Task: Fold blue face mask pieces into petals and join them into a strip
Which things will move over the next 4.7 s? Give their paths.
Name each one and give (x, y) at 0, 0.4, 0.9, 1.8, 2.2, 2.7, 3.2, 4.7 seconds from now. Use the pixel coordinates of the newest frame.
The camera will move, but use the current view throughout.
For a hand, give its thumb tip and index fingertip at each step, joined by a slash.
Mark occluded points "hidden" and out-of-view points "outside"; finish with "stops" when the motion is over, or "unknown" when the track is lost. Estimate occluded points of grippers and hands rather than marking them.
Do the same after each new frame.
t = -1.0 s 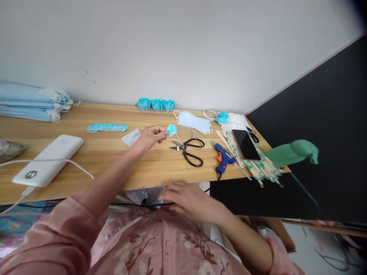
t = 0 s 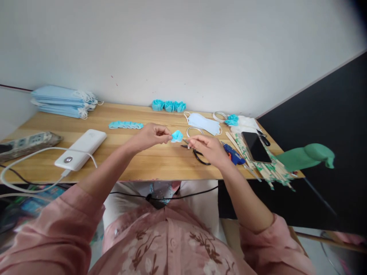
folded blue mask petal: (177, 137) (169, 138) (155, 118) (149, 120) (145, 122) stops
strip of joined blue petals: (126, 125) (126, 125) (126, 125) (122, 118) (121, 117) stops
left hand: (172, 138)/(168, 141) (162, 136)/(161, 140) (133, 126)/(135, 127) (137, 125)/(136, 131) (137, 127)/(136, 132) (134, 128)/(135, 132) stops
right hand: (189, 144)/(184, 145) (175, 138)/(176, 141) (157, 119)/(163, 122) (150, 121)/(155, 123) (148, 123)/(151, 123) stops

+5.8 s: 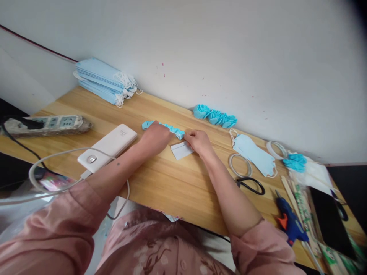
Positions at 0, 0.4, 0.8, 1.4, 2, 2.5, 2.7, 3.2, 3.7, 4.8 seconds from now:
right hand: (186, 137)/(187, 142) (185, 137)/(187, 143) (186, 135)/(189, 139) (184, 135)/(188, 142) (186, 135)/(190, 139) (184, 135)/(188, 140) (184, 136)/(188, 140) (184, 137)/(185, 135) (190, 134)/(180, 129) (190, 132)/(182, 126)

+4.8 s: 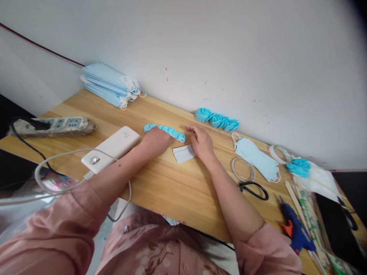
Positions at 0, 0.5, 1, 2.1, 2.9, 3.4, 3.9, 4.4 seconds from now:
right hand: (192, 135)/(184, 129) (186, 134)/(181, 130) (189, 136)/(185, 129) (185, 135)/(183, 131) (181, 141)/(180, 130) (181, 140)/(179, 136) (180, 138)/(179, 132) (191, 140)/(179, 141)

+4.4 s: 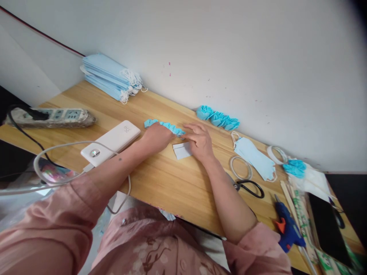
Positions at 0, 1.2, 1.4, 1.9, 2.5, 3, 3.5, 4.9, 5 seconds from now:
left hand: (170, 136)/(171, 137) (167, 134)/(166, 139) (169, 135)/(169, 140) (172, 135)/(173, 139) (173, 136)/(174, 139) (171, 136)/(176, 135) (158, 138)/(158, 138) (181, 156)/(180, 152) (179, 154)/(179, 152)
right hand: (192, 137)/(179, 138) (183, 138)/(174, 138) (187, 137)/(176, 138) (192, 133)/(181, 130) (191, 132)/(181, 127) (220, 122)/(216, 105) (326, 209)/(317, 195) (257, 207)/(248, 195) (259, 206)/(248, 195)

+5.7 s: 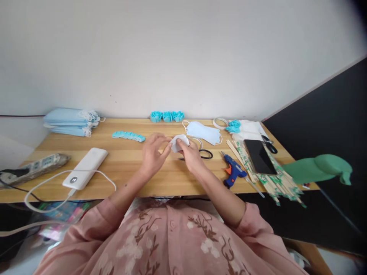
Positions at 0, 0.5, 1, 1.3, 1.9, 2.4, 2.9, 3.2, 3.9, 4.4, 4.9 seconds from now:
square white-and-blue mask piece: (179, 143) (167, 133) (165, 137) (165, 137) (166, 138) (172, 134) (168, 134) (158, 129) (164, 132) (166, 131) (167, 129)
left hand: (171, 144)/(171, 141) (162, 129)/(161, 133) (159, 129)/(159, 132) (159, 129)/(158, 132) (162, 129)/(161, 133) (157, 125)/(165, 135) (169, 135)/(168, 134) (159, 129)/(159, 128) (160, 129)/(160, 131) (161, 130)/(163, 132) (166, 131)/(165, 130)
right hand: (177, 138)/(174, 139) (170, 130)/(171, 134) (166, 134)/(168, 139) (167, 134)/(170, 141) (173, 131)/(170, 130) (176, 134)/(174, 134) (174, 133)/(176, 120) (175, 136)/(169, 130) (172, 139)/(166, 137) (170, 135)/(171, 136) (172, 133)/(173, 134)

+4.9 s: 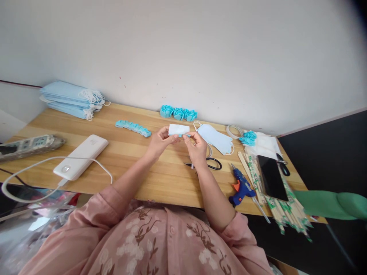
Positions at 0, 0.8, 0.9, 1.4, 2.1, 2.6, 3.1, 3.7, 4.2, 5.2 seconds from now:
square white-and-blue mask piece: (179, 131) (180, 131) (180, 131) (173, 129) (170, 129) (173, 133) (177, 134) (179, 133) (179, 135) (177, 132)
left hand: (179, 134)/(176, 131) (178, 135)/(174, 126) (179, 135)/(177, 132) (174, 129)/(172, 133) (171, 128)/(170, 132) (176, 133)/(174, 137) (179, 134)/(176, 140) (180, 136)/(179, 140) (179, 136)/(178, 137) (177, 134)/(177, 134)
right hand: (183, 135)/(184, 137) (183, 136)/(189, 123) (183, 136)/(189, 123) (190, 133)/(189, 126) (186, 138)/(182, 127) (184, 140)/(174, 136) (182, 141)/(177, 142) (185, 141)/(183, 137) (190, 137)/(188, 132) (191, 141)/(184, 137)

